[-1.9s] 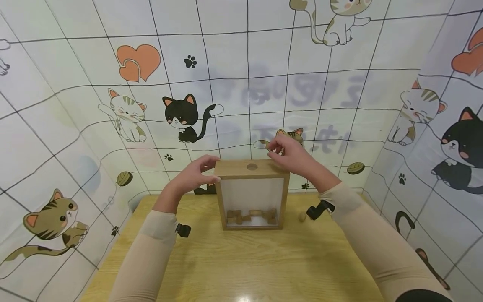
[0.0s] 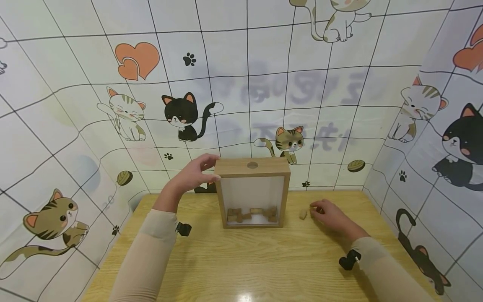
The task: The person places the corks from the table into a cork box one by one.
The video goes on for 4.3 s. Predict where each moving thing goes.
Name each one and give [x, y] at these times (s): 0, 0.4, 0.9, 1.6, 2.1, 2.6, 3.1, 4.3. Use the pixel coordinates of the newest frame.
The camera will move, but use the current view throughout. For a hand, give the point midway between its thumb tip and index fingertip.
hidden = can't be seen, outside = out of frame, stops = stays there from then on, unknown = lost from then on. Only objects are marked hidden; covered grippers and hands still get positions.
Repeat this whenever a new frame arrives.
darker brown cork: [312, 213] [312, 212] [312, 211] [312, 203] [311, 181] [303, 165] [291, 155] [256, 158]
right hand: [313, 210] [313, 211] [313, 212] [313, 203] [312, 181] [306, 165] [293, 155] [259, 160]

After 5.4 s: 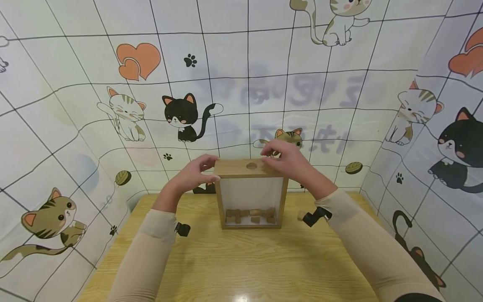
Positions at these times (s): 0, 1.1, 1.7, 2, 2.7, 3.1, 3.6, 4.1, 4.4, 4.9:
light tan cork: [300, 216] [300, 216] [300, 216] [301, 214] [304, 216] [304, 197] [301, 164] [272, 157] [260, 158] [252, 163]
right hand: [265, 159] [308, 204] [303, 212] [303, 213] [305, 217] [306, 197] [304, 165] [276, 158] [262, 159] [255, 164]

